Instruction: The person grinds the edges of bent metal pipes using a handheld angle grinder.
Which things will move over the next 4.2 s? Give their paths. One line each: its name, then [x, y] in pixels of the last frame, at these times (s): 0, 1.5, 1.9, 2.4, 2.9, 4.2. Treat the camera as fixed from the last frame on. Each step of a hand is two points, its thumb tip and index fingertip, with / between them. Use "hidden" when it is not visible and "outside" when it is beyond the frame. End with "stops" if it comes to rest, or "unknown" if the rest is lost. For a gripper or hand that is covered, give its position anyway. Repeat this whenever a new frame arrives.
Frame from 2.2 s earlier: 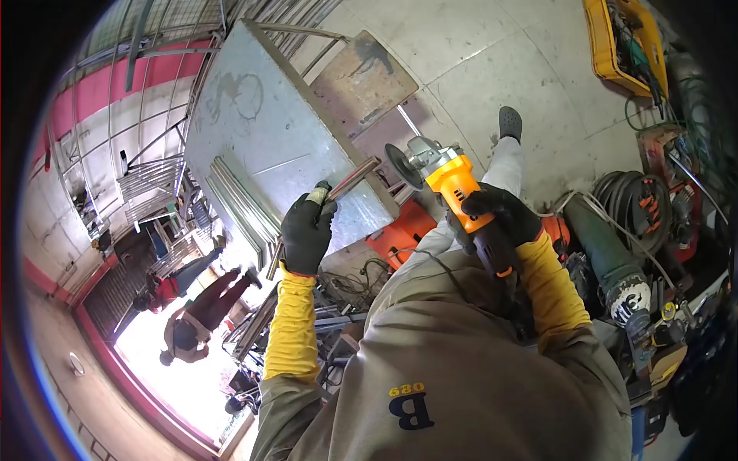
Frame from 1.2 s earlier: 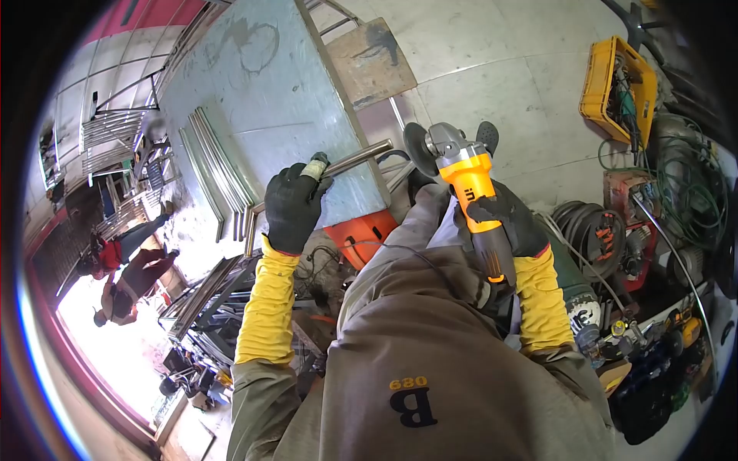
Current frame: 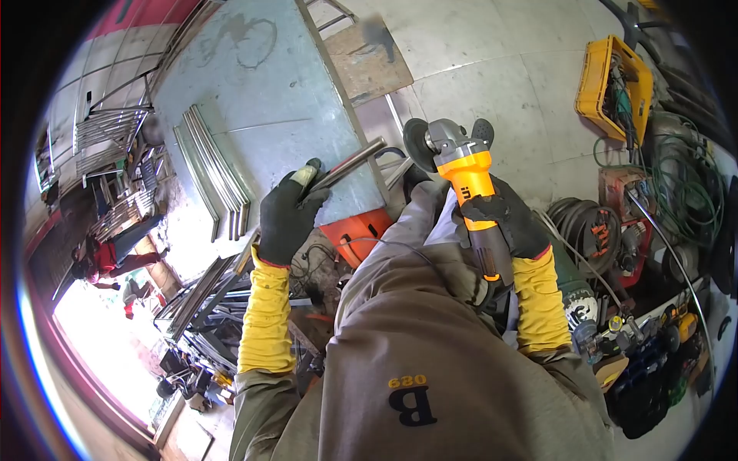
yellow angle grinder: [474, 190] [466, 198] [463, 194] [460, 196] [469, 200] [464, 196]
bent steel pipe: [306, 194] [306, 205] [310, 210] [311, 213] [320, 234] [334, 242]
left hand: [324, 191]/[317, 164] [322, 201]/[320, 175] [327, 205]/[325, 183] [325, 209]/[320, 185] [334, 230]/[326, 206] [343, 235]/[336, 219]

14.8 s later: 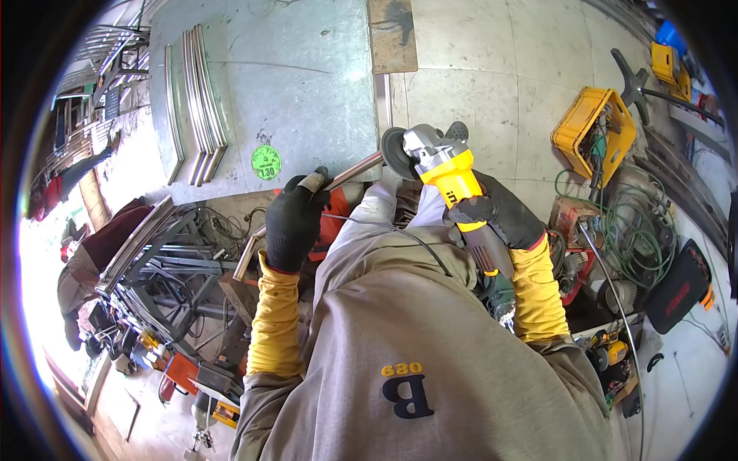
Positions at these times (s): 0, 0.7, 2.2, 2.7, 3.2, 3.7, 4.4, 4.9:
yellow angle grinder: [459, 189] [467, 190] [465, 188] [460, 188] [459, 191] [512, 158] [555, 212] [559, 234]
bent steel pipe: [309, 198] [307, 205] [310, 203] [309, 202] [310, 201] [263, 210] [204, 259] [181, 234]
left hand: [319, 193]/[322, 172] [321, 198]/[320, 172] [324, 196]/[322, 173] [327, 198]/[325, 174] [325, 196]/[323, 176] [271, 219]/[275, 210] [213, 268]/[211, 244] [191, 272]/[200, 204]
right hand: [457, 204]/[442, 185] [460, 205]/[450, 180] [465, 197]/[447, 181] [457, 200]/[446, 187] [453, 209]/[442, 188] [503, 176]/[495, 154] [542, 223]/[544, 173] [548, 243]/[552, 204]

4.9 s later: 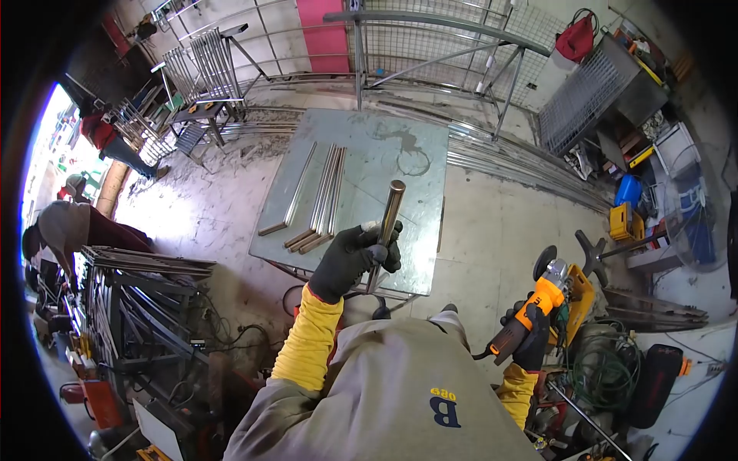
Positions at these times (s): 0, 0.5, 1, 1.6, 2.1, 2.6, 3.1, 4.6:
yellow angle grinder: [539, 305] [531, 307] [530, 310] [528, 314] [528, 312] [526, 311] [522, 311] [518, 305]
bent steel pipe: [384, 236] [386, 236] [390, 242] [404, 244] [370, 227] [365, 249] [367, 249] [344, 258]
left hand: [387, 253]/[398, 232] [389, 248]/[399, 228] [398, 253]/[400, 227] [414, 253]/[416, 226] [362, 214]/[367, 200] [348, 224]/[352, 214] [352, 224]/[356, 218] [327, 237]/[328, 223]
right hand: [534, 307]/[532, 295] [527, 310]/[526, 298] [525, 314]/[520, 310] [527, 318]/[518, 312] [523, 316]/[518, 311] [521, 313]/[517, 310] [516, 314]/[512, 312] [514, 312]/[513, 307]

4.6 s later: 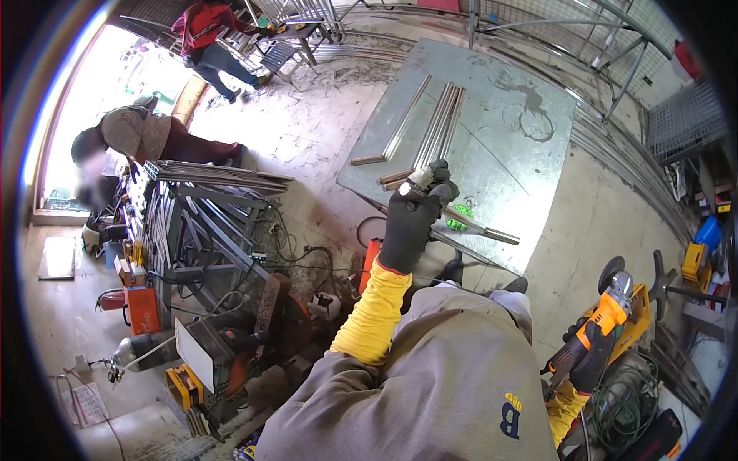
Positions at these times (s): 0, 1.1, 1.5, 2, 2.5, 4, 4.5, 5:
yellow angle grinder: [600, 319] [594, 319] [575, 320] [547, 317] [549, 313] [548, 314] [549, 311] [550, 308]
bent steel pipe: [455, 216] [487, 237] [482, 246] [483, 249] [491, 251] [488, 257] [479, 266] [477, 271]
left hand: [442, 187]/[445, 171] [472, 246]/[475, 233] [460, 257]/[462, 246] [454, 249]/[453, 238] [460, 262]/[468, 250] [464, 274]/[464, 262] [448, 296]/[452, 278] [445, 308]/[453, 291]
right hand: [595, 325]/[594, 318] [586, 325]/[588, 316] [558, 329]/[564, 321] [535, 329]/[550, 309] stops

